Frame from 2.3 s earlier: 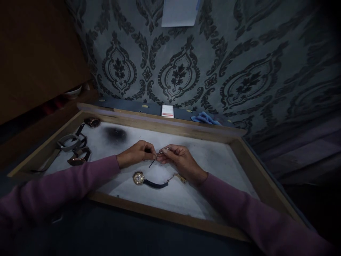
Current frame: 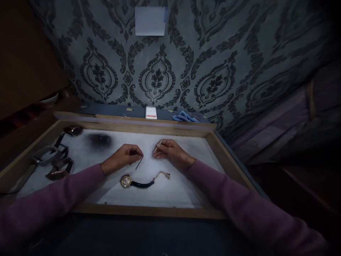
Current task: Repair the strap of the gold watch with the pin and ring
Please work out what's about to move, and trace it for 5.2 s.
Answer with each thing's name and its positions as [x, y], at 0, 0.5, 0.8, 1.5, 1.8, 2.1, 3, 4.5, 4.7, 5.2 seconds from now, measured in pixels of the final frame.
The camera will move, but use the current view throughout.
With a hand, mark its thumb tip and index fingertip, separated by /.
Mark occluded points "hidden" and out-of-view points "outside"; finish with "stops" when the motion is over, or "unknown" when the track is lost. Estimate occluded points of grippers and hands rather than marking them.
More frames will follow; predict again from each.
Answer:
slim silver metal tool: [158, 146] [156, 147] [156, 148] [153, 152] [154, 152] [153, 152] [155, 151] [157, 150] stops
left hand: [143, 158]/[142, 158] [142, 158]/[142, 158] [142, 158]/[142, 158] [140, 158]/[142, 159] [140, 158]/[142, 160] [141, 158]/[141, 159] [131, 151]/[133, 153] [122, 147]/[122, 147] stops
right hand: [154, 145]/[156, 149] [152, 146]/[154, 151] [151, 148]/[154, 153] [151, 151]/[154, 157] [152, 151]/[154, 157] [152, 151]/[155, 158] [154, 153]/[159, 160] [154, 153]/[159, 159] [154, 149]/[157, 155] [154, 148]/[157, 154]

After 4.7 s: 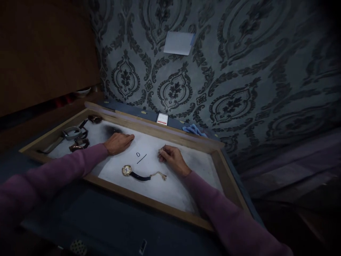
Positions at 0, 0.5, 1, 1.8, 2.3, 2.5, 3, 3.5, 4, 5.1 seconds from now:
slim silver metal tool: [160, 151] [161, 150] [168, 159] [164, 158] [163, 158] [164, 158] [164, 158] [163, 158] [163, 158] [161, 157]
left hand: [131, 141]/[131, 141] [131, 141]/[132, 141] [151, 156]/[159, 156] [150, 156]/[155, 157] stops
right hand: [158, 149]/[159, 156] [158, 148]/[160, 155] [165, 159]/[163, 161] [162, 159]/[162, 161] [162, 158]/[163, 161] [162, 158]/[163, 160] stops

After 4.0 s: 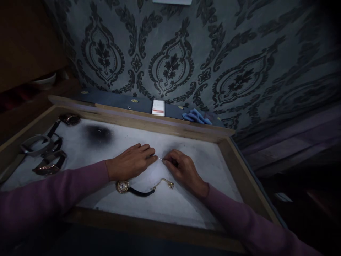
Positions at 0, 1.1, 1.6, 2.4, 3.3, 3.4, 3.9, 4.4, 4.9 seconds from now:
slim silver metal tool: [166, 160] [163, 160] [162, 158] [159, 157] [154, 152] [154, 151] [150, 150] stops
left hand: [150, 161]/[155, 161] [149, 161]/[156, 160] [148, 158]/[158, 158] [146, 157]/[155, 158] [143, 157]/[152, 161] [143, 157]/[151, 160] [145, 155]/[151, 160] [141, 152]/[148, 155] [142, 153]/[148, 156]
right hand: [165, 160]/[165, 164] [163, 158]/[163, 164] [162, 158]/[162, 163] [161, 157]/[161, 161] [154, 152]/[157, 150] [152, 151]/[156, 149] [149, 149]/[151, 155] [149, 150]/[153, 160] [150, 150]/[153, 159]

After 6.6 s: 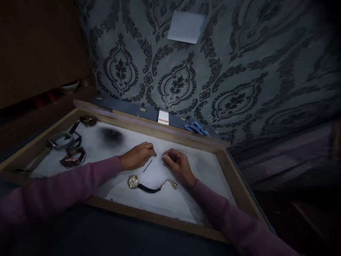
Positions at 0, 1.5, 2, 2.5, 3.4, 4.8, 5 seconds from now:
round gold watch case: [133, 182] [133, 182] [133, 182] [133, 182] [133, 182] [132, 177] [133, 168]
black strap with gold chain: [150, 191] [150, 191] [150, 191] [150, 191] [150, 191] [150, 186] [151, 181]
slim silver metal tool: [166, 154] [170, 163] stops
rose-gold watch with dark strap: [72, 158] [72, 158] [72, 158] [71, 157] [87, 154] [103, 149] [103, 149]
right hand: [162, 155]/[163, 159] [173, 154]/[172, 158] [178, 164]/[177, 161] [175, 159]/[175, 158] [174, 157]/[176, 162] [165, 184]/[164, 190] [164, 186]/[166, 190]

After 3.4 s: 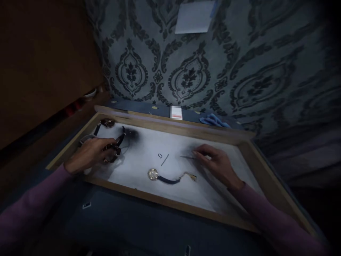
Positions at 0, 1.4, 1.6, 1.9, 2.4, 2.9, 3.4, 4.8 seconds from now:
round gold watch case: [153, 174] [153, 171] [153, 163] [158, 150] [159, 143] [160, 147] [166, 156] [163, 162]
black strap with gold chain: [170, 181] [171, 179] [172, 174] [170, 167] [158, 167] [149, 166] [151, 171] [154, 162]
rose-gold watch with dark strap: [113, 152] [126, 146] stops
left hand: [115, 149]/[116, 149] [155, 177]/[155, 175] [160, 171]/[156, 166] [165, 152]/[159, 152] [168, 147]/[161, 147] [167, 151]/[160, 154] [172, 164]/[167, 163] [155, 161]/[158, 166]
right hand: [193, 151]/[194, 157] [185, 178]/[185, 183] [184, 179]/[187, 183] [174, 180]/[180, 183] [176, 165]/[175, 166] [185, 155]/[183, 157] [167, 151]/[166, 154] [167, 165]/[166, 160]

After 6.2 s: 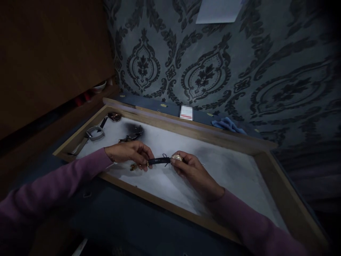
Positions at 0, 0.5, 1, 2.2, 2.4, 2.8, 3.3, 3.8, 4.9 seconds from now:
round gold watch case: [177, 158] [177, 159] [174, 162] [188, 168] [187, 170] [184, 174] [181, 173] [181, 165] [189, 145]
black strap with gold chain: [158, 161] [158, 161] [164, 164] [178, 165] [190, 150] [178, 149] [172, 147] stops
left hand: [149, 165]/[153, 164] [150, 165]/[152, 164] [167, 170]/[162, 170] [183, 169]/[175, 173] [190, 149]/[186, 155] [175, 148]/[177, 151] [175, 169]/[177, 168] [188, 174]/[182, 176] [167, 146]/[171, 145]
right hand: [168, 158]/[174, 164] [168, 159]/[173, 164] [167, 164]/[169, 166] [182, 166]/[183, 172] [183, 170]/[184, 175] [180, 174]/[182, 174] [180, 172]/[182, 167] [184, 164]/[182, 164] [187, 144]/[185, 143]

